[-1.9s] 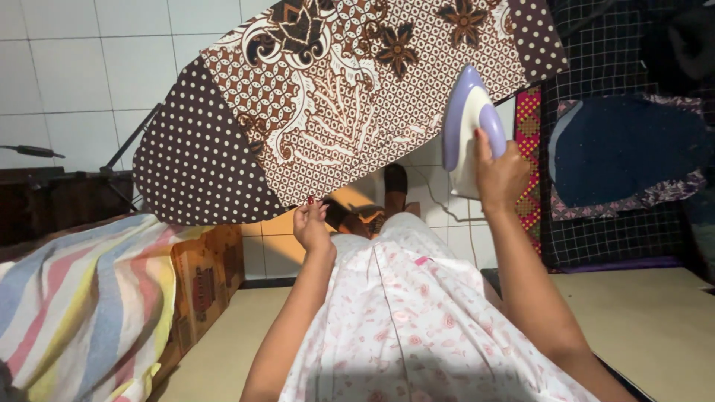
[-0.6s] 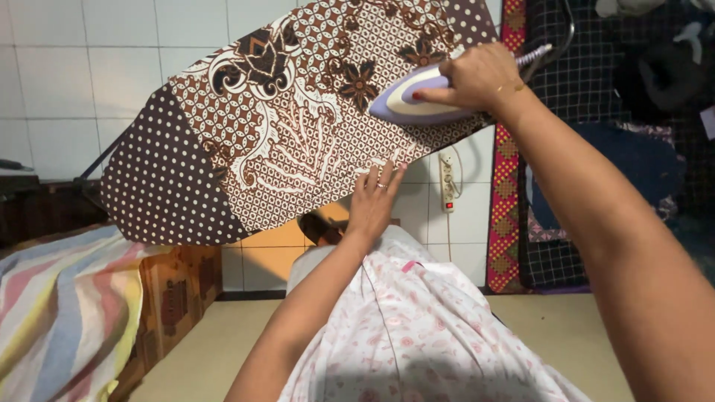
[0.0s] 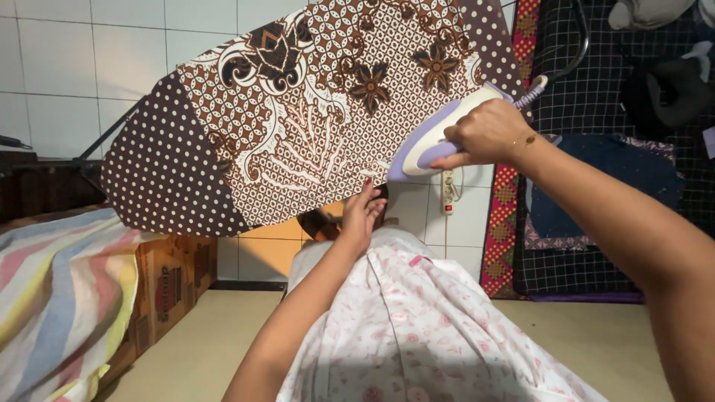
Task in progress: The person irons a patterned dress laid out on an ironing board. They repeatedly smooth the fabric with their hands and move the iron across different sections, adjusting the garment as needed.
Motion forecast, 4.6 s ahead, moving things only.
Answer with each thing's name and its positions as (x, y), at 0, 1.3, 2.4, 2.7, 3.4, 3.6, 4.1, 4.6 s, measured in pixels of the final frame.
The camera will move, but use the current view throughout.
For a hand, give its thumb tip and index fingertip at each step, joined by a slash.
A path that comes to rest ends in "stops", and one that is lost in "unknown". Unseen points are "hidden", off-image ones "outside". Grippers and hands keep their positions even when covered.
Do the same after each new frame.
purple and white iron: (452, 134) (464, 136) (441, 157) (459, 147) (532, 117) (514, 123) (389, 144) (362, 168)
left hand: (368, 190)/(372, 191) (364, 188)/(364, 188) (363, 189)/(363, 190) (362, 189)/(362, 190) (347, 198)/(345, 198) (316, 216)/(311, 210) (265, 213)/(268, 213) (268, 206)/(263, 213)
right hand: (436, 170)/(466, 143) (463, 191)/(477, 164) (434, 216)/(457, 188) (452, 202)/(481, 175) (526, 160)/(547, 132) (515, 149)/(540, 123) (379, 163)/(414, 142) (344, 195)/(376, 175)

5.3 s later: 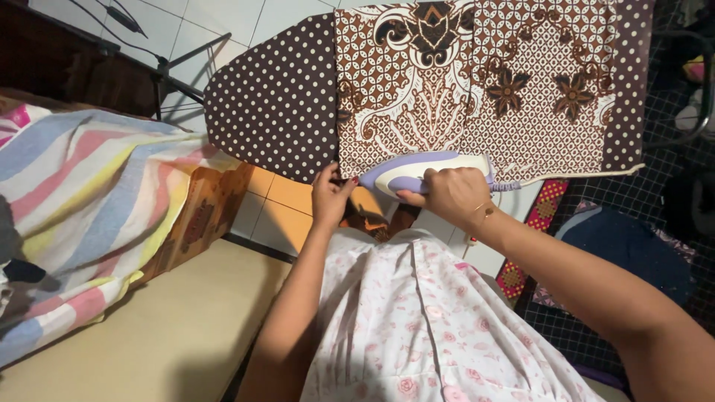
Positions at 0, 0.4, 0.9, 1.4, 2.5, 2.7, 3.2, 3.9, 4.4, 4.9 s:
purple and white iron: (427, 176) (456, 177) (467, 165) (701, 78) stops
brown batik patterned dress: (471, 95) (471, 95) (471, 95) (502, 88) (470, 97) (468, 105) (459, 95) (463, 96) (457, 97) (420, 97)
left hand: (355, 182)/(340, 166) (345, 176)/(336, 175) (355, 155)/(343, 154) (349, 155)/(345, 158) (326, 146)/(320, 137) (330, 189)/(326, 180) (308, 182)/(296, 172) (313, 139)/(309, 135) (310, 171)/(307, 171) (308, 191)/(306, 191)
right hand: (400, 197)/(437, 195) (429, 194)/(466, 190) (468, 167)/(494, 168) (713, 82)/outside (596, 117)/(601, 123) (595, 174)/(594, 182) (596, 157)/(602, 164) (595, 172)/(585, 180) (497, 104)/(507, 109) (414, 45)/(424, 36)

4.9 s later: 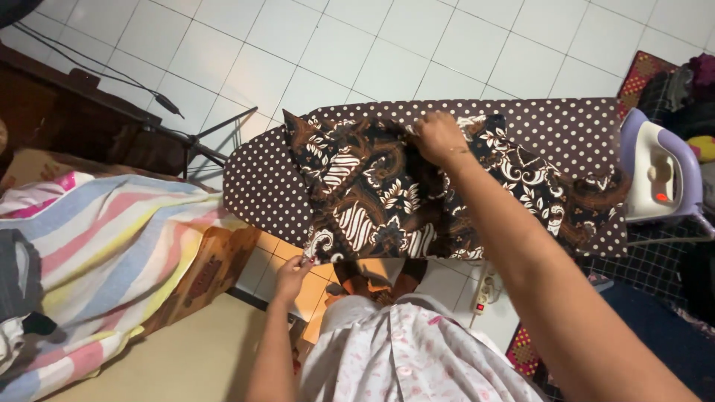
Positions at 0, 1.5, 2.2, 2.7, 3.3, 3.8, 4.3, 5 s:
purple and white iron: (657, 168) (657, 168) (657, 168) (657, 168) (657, 168) (658, 180) (576, 215) (596, 197)
brown batik patterned dress: (413, 188) (411, 203) (412, 208) (395, 206) (407, 203) (399, 205) (391, 201) (391, 201)
left hand: (311, 261)/(309, 261) (414, 212)/(399, 190) (519, 107)/(512, 91) (507, 233)/(526, 203) (521, 148)/(515, 137) (513, 144)/(503, 130) (518, 134)/(509, 133) (536, 125)/(532, 108)
right hand: (411, 141)/(420, 133) (563, 175)/(571, 178) (544, 225)/(555, 221) (549, 253)/(569, 257) (608, 158)/(619, 159) (666, 183)/(689, 186) (564, 215)/(592, 229) (583, 195)/(607, 208)

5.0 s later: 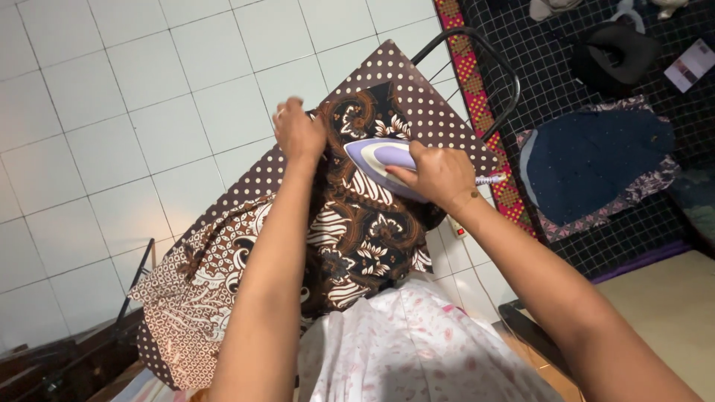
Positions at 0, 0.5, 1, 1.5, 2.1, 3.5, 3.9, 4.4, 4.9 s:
purple and white iron: (395, 168) (395, 189) (380, 145) (371, 103) (369, 133) (330, 137) (345, 174) (311, 139) (328, 157)
left hand: (321, 117)/(304, 106) (377, 98)/(379, 78) (377, 71)/(376, 66) (320, 46)/(315, 47) (305, 110)/(301, 122) (296, 172)/(297, 176) (307, 172)/(306, 176) (306, 172)/(305, 179) (286, 164)/(289, 168)
right hand: (387, 171)/(416, 161) (373, 206)/(399, 199) (361, 160)/(386, 148) (353, 107)/(378, 96) (361, 136)/(387, 125) (328, 128)/(354, 122) (352, 176)/(377, 168) (312, 133)/(337, 127) (332, 165)/(356, 150)

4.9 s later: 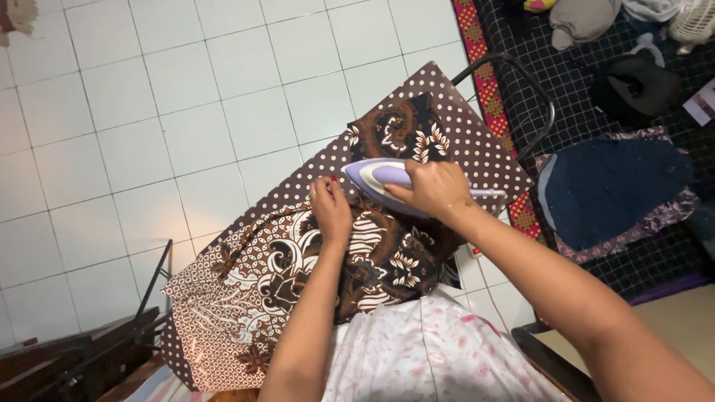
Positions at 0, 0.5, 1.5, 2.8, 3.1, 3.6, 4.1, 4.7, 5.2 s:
purple and white iron: (397, 185) (440, 121) (508, 136) (550, 154) stops
brown batik patterned dress: (315, 259) (315, 259) (315, 259) (313, 248) (314, 242) (314, 232) (316, 236) (316, 168) (303, 116)
left hand: (334, 182)/(336, 185) (342, 178)/(340, 179) (312, 296)/(286, 279) (462, 252)/(469, 241) (479, 248)/(484, 237) (292, 217)/(279, 206) (272, 223)/(256, 218) outside unknown
right hand: (387, 189)/(411, 175) (424, 105)/(449, 96) (488, 87)/(525, 88) (460, 265)/(452, 249) (474, 257)/(466, 248) (433, 207)/(425, 193) (439, 226)/(446, 220) (517, 103)/(505, 87) outside

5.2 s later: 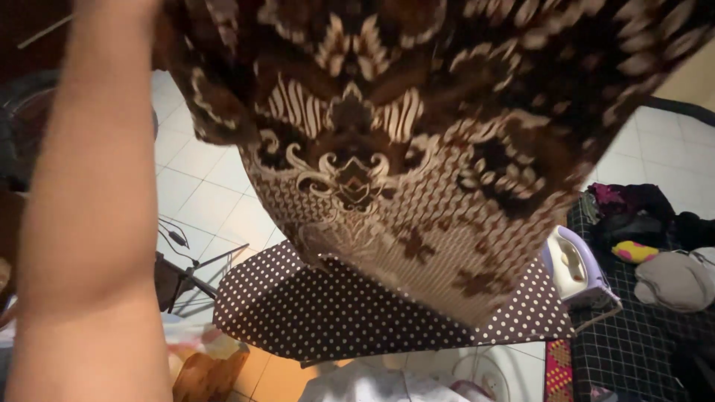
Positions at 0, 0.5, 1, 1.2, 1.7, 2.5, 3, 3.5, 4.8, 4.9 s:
brown batik patterned dress: (408, 145) (396, 131) (380, 99) (385, 161) (376, 264) (373, 267) (382, 271) (386, 271) (388, 264) (388, 264)
right hand: (599, 68)/(597, 55) (594, 77)/(591, 62) (591, 124)/(588, 111) (567, 174)/(563, 162) (479, 319)/(480, 308) (504, 297)/(500, 304) (491, 305)/(496, 301) (517, 282)/(542, 288) (510, 237)/(518, 233) (510, 235)/(515, 230)

